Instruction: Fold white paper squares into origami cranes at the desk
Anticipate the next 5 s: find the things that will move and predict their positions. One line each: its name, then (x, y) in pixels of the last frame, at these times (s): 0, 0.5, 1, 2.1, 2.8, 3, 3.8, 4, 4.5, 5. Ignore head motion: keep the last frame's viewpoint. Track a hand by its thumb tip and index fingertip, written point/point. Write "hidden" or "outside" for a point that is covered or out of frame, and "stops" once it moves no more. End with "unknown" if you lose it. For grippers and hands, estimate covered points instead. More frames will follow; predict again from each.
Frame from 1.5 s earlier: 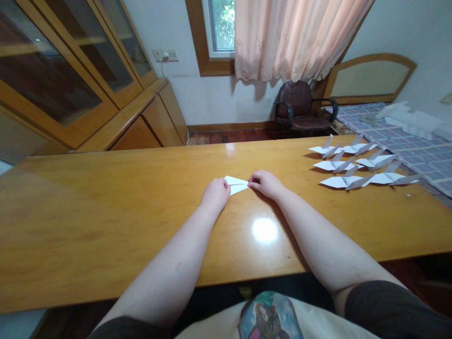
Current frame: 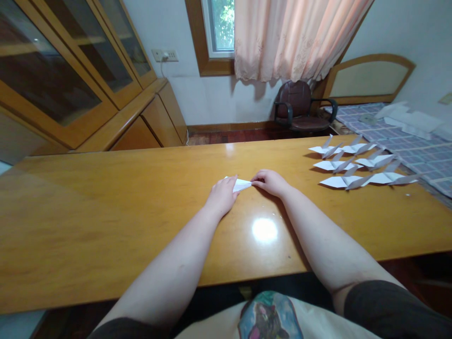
left hand: (237, 192)/(238, 177) (237, 186)/(240, 183) (236, 184)/(238, 182) (239, 192)/(245, 189) (237, 186)/(234, 188) (237, 186)/(234, 188) (238, 187)/(234, 188) (237, 187)/(234, 187) (234, 187)/(232, 187) (228, 188)/(230, 184)
right hand: (252, 184)/(252, 184) (249, 185)/(248, 181) (250, 181)/(247, 175) (252, 185)/(252, 184) (254, 183)/(255, 185) (251, 183)/(255, 184) (252, 180)/(252, 181) (252, 182)/(251, 181) (249, 185)/(245, 186) (249, 187)/(244, 188)

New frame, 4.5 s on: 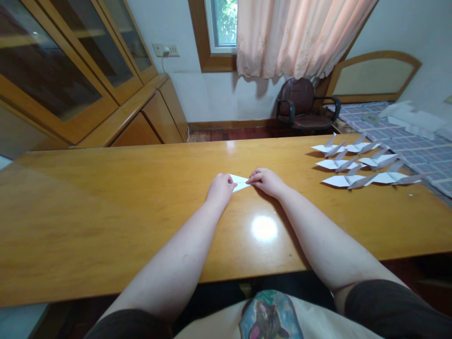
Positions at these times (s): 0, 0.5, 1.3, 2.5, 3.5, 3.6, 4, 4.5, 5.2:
partly folded white origami paper: (237, 183) (234, 184) (234, 185) (236, 184) (240, 182) (240, 183) (243, 187) stops
left hand: (235, 185)/(233, 185) (229, 185)/(231, 181) (229, 185)/(231, 181) (230, 184)/(233, 180) (236, 187)/(236, 180) (235, 185)/(229, 175) (236, 187)/(239, 180) stops
right hand: (250, 183)/(247, 184) (250, 184)/(245, 186) (238, 210)/(230, 194) (248, 186)/(243, 184) (248, 189)/(247, 185) (247, 190)/(243, 184) (246, 191)/(243, 179) (247, 188)/(244, 177) (250, 179)/(249, 177)

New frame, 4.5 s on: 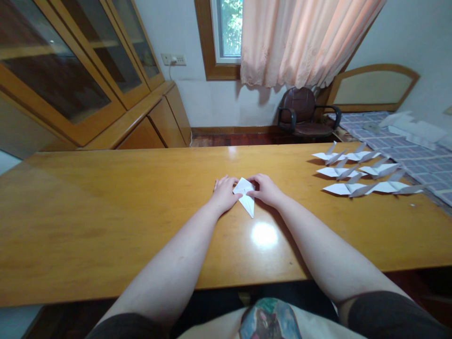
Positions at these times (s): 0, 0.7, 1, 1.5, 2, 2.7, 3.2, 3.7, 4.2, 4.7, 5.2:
left hand: (240, 194)/(240, 184) (238, 188)/(239, 185) (238, 187)/(241, 187) (243, 185)/(241, 188) (242, 182)/(242, 185) (247, 189)/(245, 190) (242, 184)/(239, 185) (245, 194)/(243, 194) (240, 192)/(239, 192) (243, 186)/(242, 176) (242, 185)/(244, 185)
right hand: (248, 193)/(246, 182) (252, 185)/(251, 183) (247, 184)/(249, 188) (246, 186)/(251, 189) (250, 182)/(252, 188) (251, 188)/(249, 189) (258, 180)/(259, 183) (243, 195)/(251, 198) (248, 189)/(252, 191) (251, 183)/(254, 187) (249, 192)/(247, 185)

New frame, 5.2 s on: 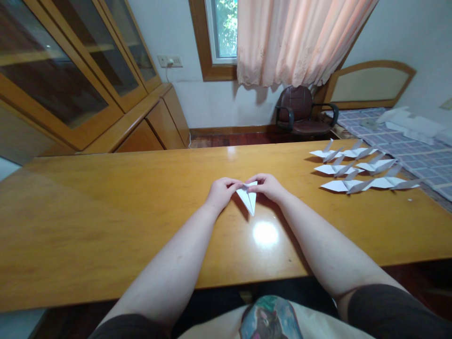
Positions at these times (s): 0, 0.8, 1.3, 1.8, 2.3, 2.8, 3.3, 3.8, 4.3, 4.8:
partly folded white origami paper: (248, 196) (244, 196) (244, 193) (244, 193) (243, 190) (243, 191) (244, 190) (243, 189) (244, 177) (243, 170)
left hand: (241, 185)/(242, 185) (237, 191)/(241, 186) (245, 197)/(248, 181) (242, 198)/(242, 187) (238, 195)/(238, 194) (245, 207)/(246, 188) (246, 206)/(248, 207) (241, 197)/(235, 178) (232, 179)/(232, 179) (237, 179)/(234, 178)

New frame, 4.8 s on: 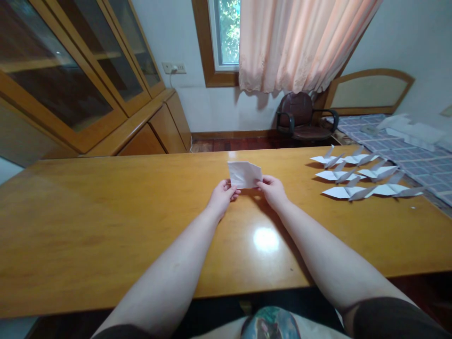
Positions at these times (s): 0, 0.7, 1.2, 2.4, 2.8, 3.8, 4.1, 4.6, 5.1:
partly folded white origami paper: (244, 175) (237, 192) (241, 196) (245, 194) stops
left hand: (238, 184)/(235, 183) (229, 192)/(228, 181) (242, 204)/(239, 182) (243, 204)/(248, 193) (248, 210)/(247, 190) (243, 202)/(246, 192) (244, 204)/(245, 203) stops
right hand: (254, 182)/(251, 180) (244, 201)/(239, 201) (243, 204)/(242, 180) (250, 199)/(245, 185) (248, 215)/(244, 182) (252, 205)/(250, 203) (252, 205)/(252, 204) (253, 211)/(251, 205) (252, 210)/(251, 208)

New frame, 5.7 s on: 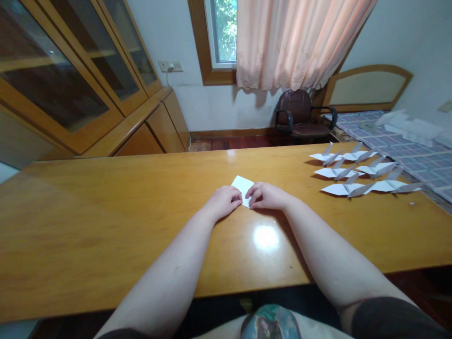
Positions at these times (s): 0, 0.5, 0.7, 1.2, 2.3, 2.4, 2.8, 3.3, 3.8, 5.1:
partly folded white origami paper: (244, 191) (244, 190) (243, 190) (243, 191) (243, 193) (243, 193) (244, 196) (246, 202) (244, 196) (246, 189)
left hand: (241, 202)/(242, 204) (244, 204)/(245, 204) (244, 204)/(245, 206) (244, 203)/(244, 206) (245, 204)/(244, 191) (243, 204)/(243, 189) (233, 198)/(241, 194) (237, 196)/(239, 195) (235, 191)/(232, 191) (236, 194)/(238, 191)
right hand: (251, 208)/(250, 209) (253, 208)/(250, 209) (253, 208)/(250, 208) (253, 206)/(251, 209) (252, 194)/(244, 193) (252, 194)/(244, 192) (253, 194)/(244, 193) (250, 192)/(252, 192) (248, 190)/(244, 190) (239, 209)/(237, 196)

